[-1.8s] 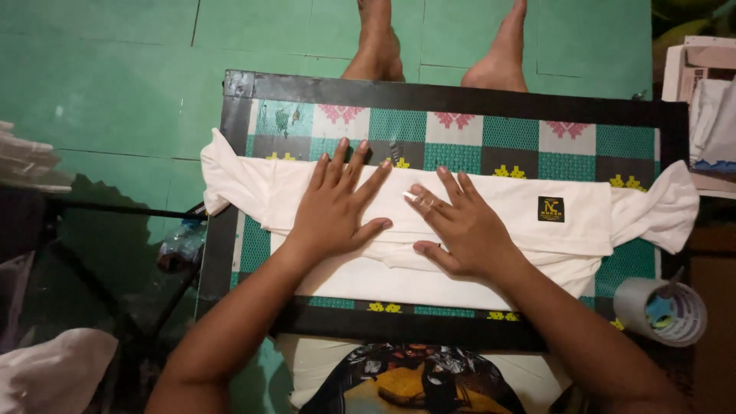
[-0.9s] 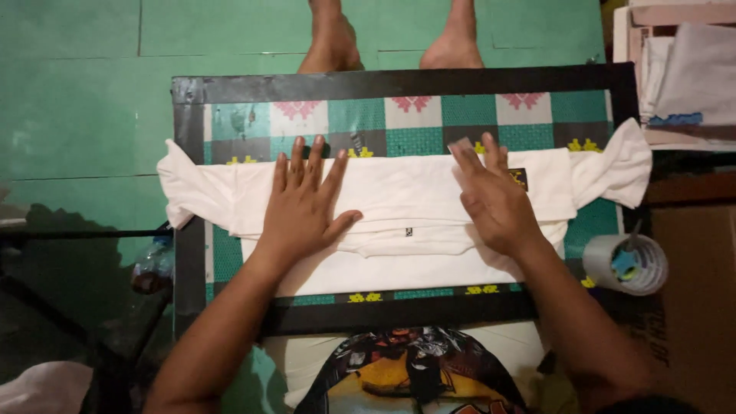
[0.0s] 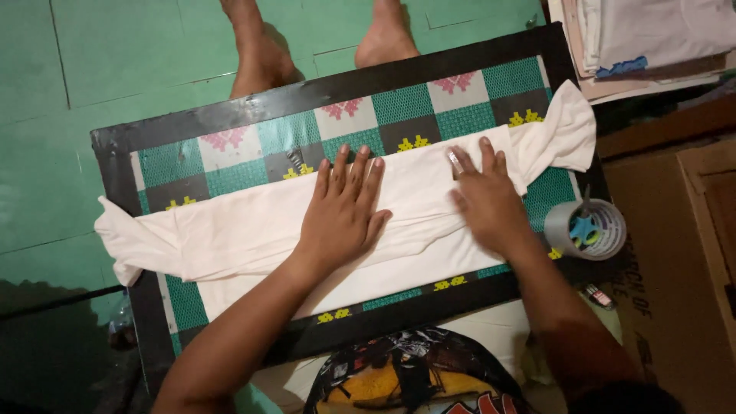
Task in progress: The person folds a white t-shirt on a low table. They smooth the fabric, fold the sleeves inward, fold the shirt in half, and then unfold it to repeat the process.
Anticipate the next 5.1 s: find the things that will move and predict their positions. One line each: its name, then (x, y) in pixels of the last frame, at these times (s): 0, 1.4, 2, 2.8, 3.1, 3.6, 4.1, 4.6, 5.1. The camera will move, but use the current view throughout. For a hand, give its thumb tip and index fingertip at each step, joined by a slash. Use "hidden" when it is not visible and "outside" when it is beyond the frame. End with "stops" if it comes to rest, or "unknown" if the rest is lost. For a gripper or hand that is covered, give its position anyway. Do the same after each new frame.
left hand: (391, 213)/(379, 160) (390, 214)/(376, 161) (320, 234)/(292, 188) (229, 252)/(179, 218) (208, 256)/(181, 211) (201, 267)/(180, 208) (198, 267)/(177, 208) (197, 266)/(177, 207) (225, 215)/(199, 184)
right hand: (453, 194)/(450, 160) (465, 165)/(484, 132) (354, 221)/(342, 174) (222, 192)/(196, 175) (217, 264)/(195, 218) (215, 289)/(185, 243) (222, 290)/(192, 254) (237, 259)/(204, 217) (261, 306)/(237, 249)

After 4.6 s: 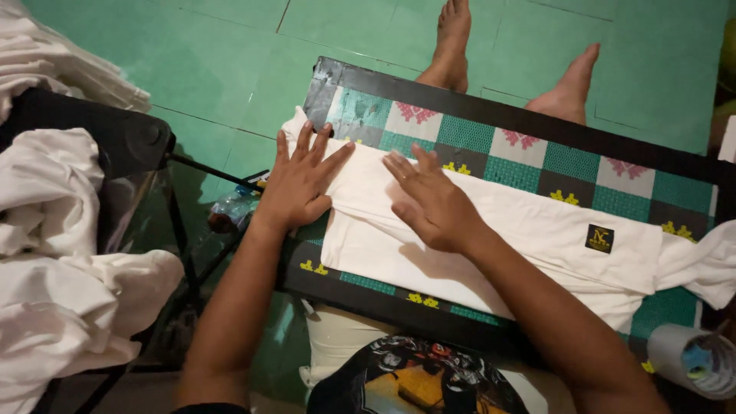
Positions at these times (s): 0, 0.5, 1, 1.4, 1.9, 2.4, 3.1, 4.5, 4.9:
left hand: (340, 199)/(352, 146) (382, 172)/(374, 138) (400, 177)/(388, 142) (433, 193)/(412, 149) (446, 213)/(442, 168) (446, 214)/(441, 167) (432, 201)/(440, 165) (483, 223)/(482, 175) (485, 224)/(485, 176)
right hand: (392, 209)/(384, 164) (377, 258)/(383, 203) (429, 232)/(442, 188) (515, 195)/(485, 167) (454, 245)/(463, 202) (444, 225)/(455, 183) (489, 238)/(472, 204) (485, 244)/(505, 202) (488, 246)/(506, 205)

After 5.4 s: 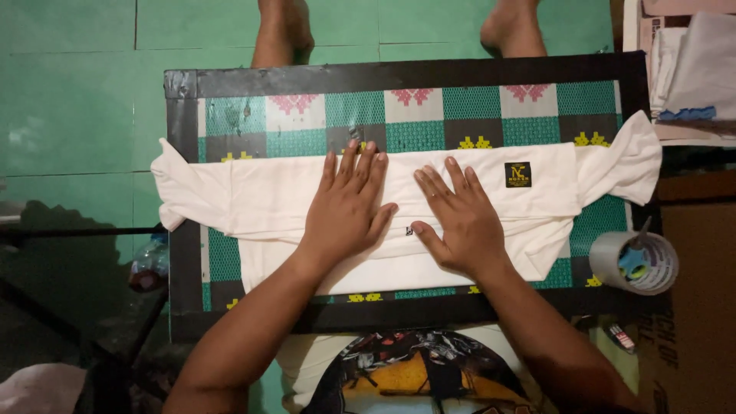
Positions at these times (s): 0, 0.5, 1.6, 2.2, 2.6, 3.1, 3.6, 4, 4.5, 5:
left hand: (398, 206)/(384, 155) (399, 206)/(385, 155) (397, 209)/(390, 155) (426, 209)/(420, 159) (425, 210)/(420, 158) (424, 207)/(418, 158) (426, 208)/(419, 158) (426, 210)/(419, 161) (481, 202)/(480, 150) (483, 206)/(481, 151)
right hand: (410, 223)/(414, 174) (460, 203)/(460, 153) (458, 203)/(473, 157) (509, 198)/(519, 152) (558, 196)/(563, 149) (553, 220)/(529, 172) (589, 219)/(533, 177) (472, 242)/(486, 195) (472, 242)/(487, 195) (498, 238)/(510, 187)

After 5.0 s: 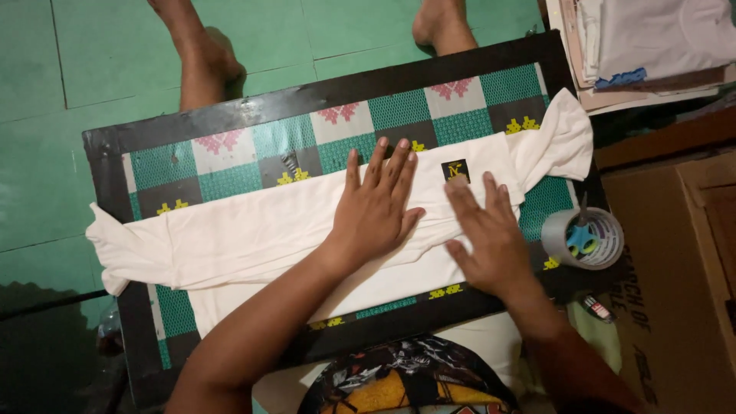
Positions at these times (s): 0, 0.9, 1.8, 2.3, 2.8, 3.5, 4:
right hand: (442, 242)/(448, 187) (517, 211)/(508, 180) (478, 170)/(499, 125) (540, 159)/(550, 108) (504, 149)/(488, 126) (473, 194)/(468, 149) (489, 188)/(474, 153)

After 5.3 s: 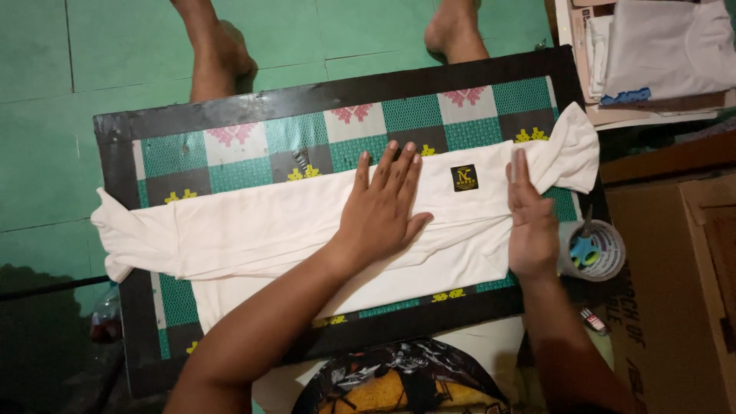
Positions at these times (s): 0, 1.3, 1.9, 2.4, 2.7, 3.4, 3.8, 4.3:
white t-shirt with black label and blue print: (351, 239) (351, 239) (351, 239) (351, 239) (351, 239) (357, 243) (353, 224) (351, 205)
left hand: (433, 214)/(418, 159) (204, 248)/(176, 204) (181, 266)/(174, 204) (196, 264)/(188, 230) (217, 279)/(214, 238) (185, 245)/(205, 233) (157, 178)/(173, 162) (162, 141)/(173, 126)
right hand: (542, 190)/(521, 152) (221, 254)/(207, 210) (218, 289)/(180, 240) (364, 196)/(358, 139) (465, 240)/(468, 173) (511, 190)/(499, 161) (508, 120)/(506, 68) (487, 66)/(479, 19)

